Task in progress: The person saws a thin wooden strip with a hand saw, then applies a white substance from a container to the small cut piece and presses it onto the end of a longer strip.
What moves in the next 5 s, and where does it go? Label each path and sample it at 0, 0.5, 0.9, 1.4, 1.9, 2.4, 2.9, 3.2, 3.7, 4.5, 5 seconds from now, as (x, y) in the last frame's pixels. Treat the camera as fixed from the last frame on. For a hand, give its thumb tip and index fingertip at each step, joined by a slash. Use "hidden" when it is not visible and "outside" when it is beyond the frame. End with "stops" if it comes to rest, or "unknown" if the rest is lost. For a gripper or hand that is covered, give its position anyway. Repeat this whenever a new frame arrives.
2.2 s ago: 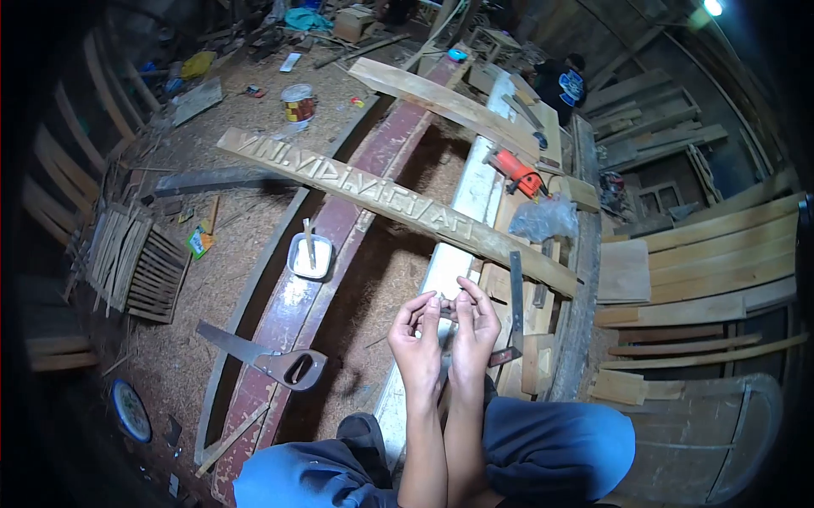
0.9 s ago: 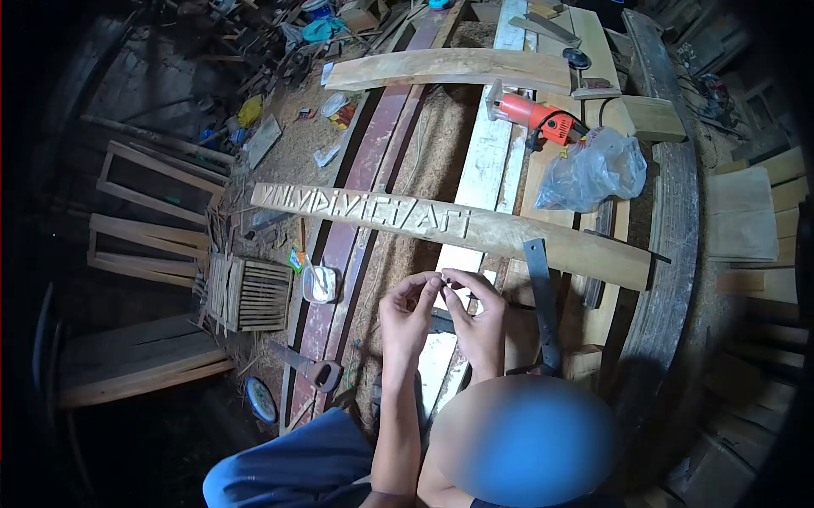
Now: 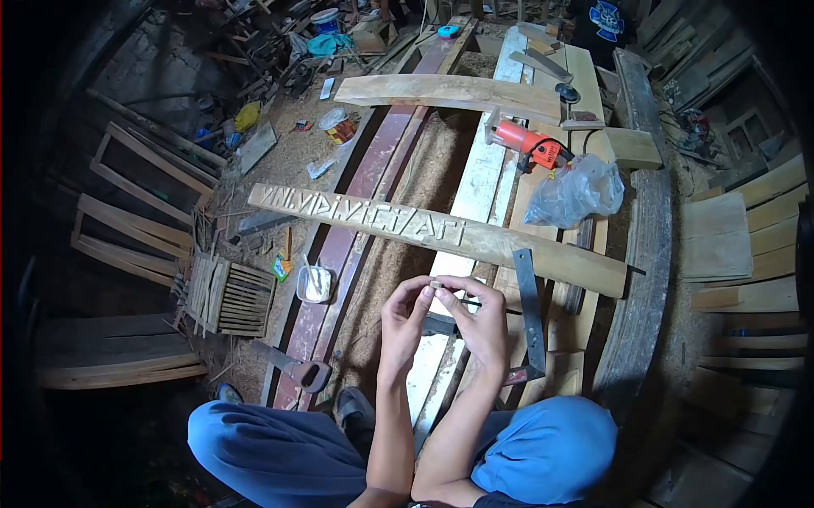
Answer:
small cut wooden piece: (435, 284) (386, 288) (305, 307) (293, 321) (298, 318) (299, 317) (303, 315) (304, 314) (305, 314) (321, 293) (335, 294)
flat wooden glue applicator stick: (309, 277) (309, 277) (309, 277) (309, 277) (305, 275) (308, 276) (329, 276) (328, 275) (328, 274) (364, 279) (343, 270)
left hand: (430, 287)/(434, 277) (382, 289)/(387, 281) (301, 309)/(303, 303) (293, 323)/(293, 320) (298, 319)/(297, 316) (299, 319)/(298, 316) (302, 318)/(302, 315) (304, 316)/(303, 314) (305, 317)/(304, 314) (321, 300)/(321, 290) (336, 306)/(329, 290)
right hand: (439, 289)/(440, 276) (386, 294)/(387, 280) (329, 306)/(332, 294) (306, 292)/(305, 281) (304, 288)/(304, 281) (308, 285)/(304, 281) (322, 284)/(326, 278) (320, 281)/(322, 277) (318, 278)/(320, 272) (347, 289)/(353, 279) (316, 286)/(324, 264)

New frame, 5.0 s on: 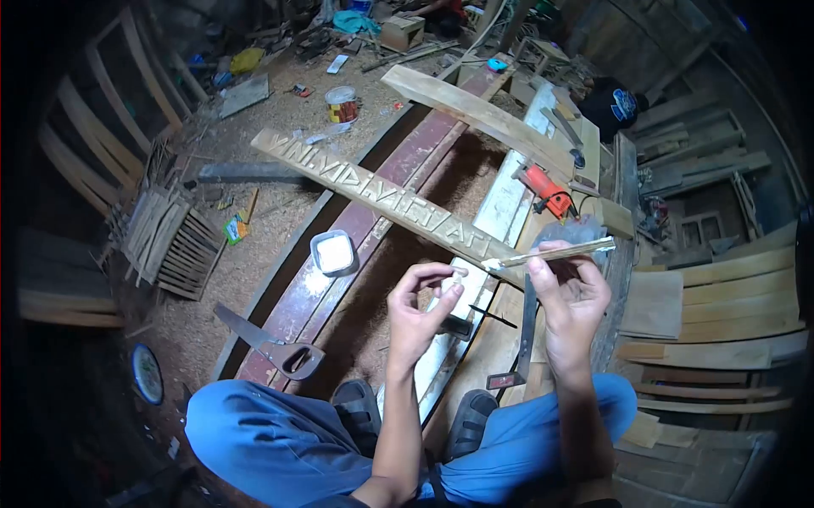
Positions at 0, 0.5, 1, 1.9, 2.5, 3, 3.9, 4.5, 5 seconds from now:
small cut wooden piece: (459, 273) (508, 262) (520, 241) (476, 198) (489, 213) (504, 219) (512, 230) stops
flat wooden glue applicator stick: (551, 254) (626, 244) (651, 249) (607, 211) (618, 214) (608, 218) (605, 220) (611, 221) (615, 221)
left hand: (458, 285)/(450, 268) (510, 273)/(506, 252) (518, 252)/(510, 230) (473, 210)/(467, 187) (481, 223)/(474, 201) (503, 231)/(493, 207) (509, 245)/(504, 219) stops
right hand: (533, 262)/(540, 245) (612, 249)/(610, 239) (633, 249)/(630, 239) (589, 209)/(591, 201) (606, 213)/(602, 210) (598, 219)/(594, 216) (595, 218)/(595, 210) unknown

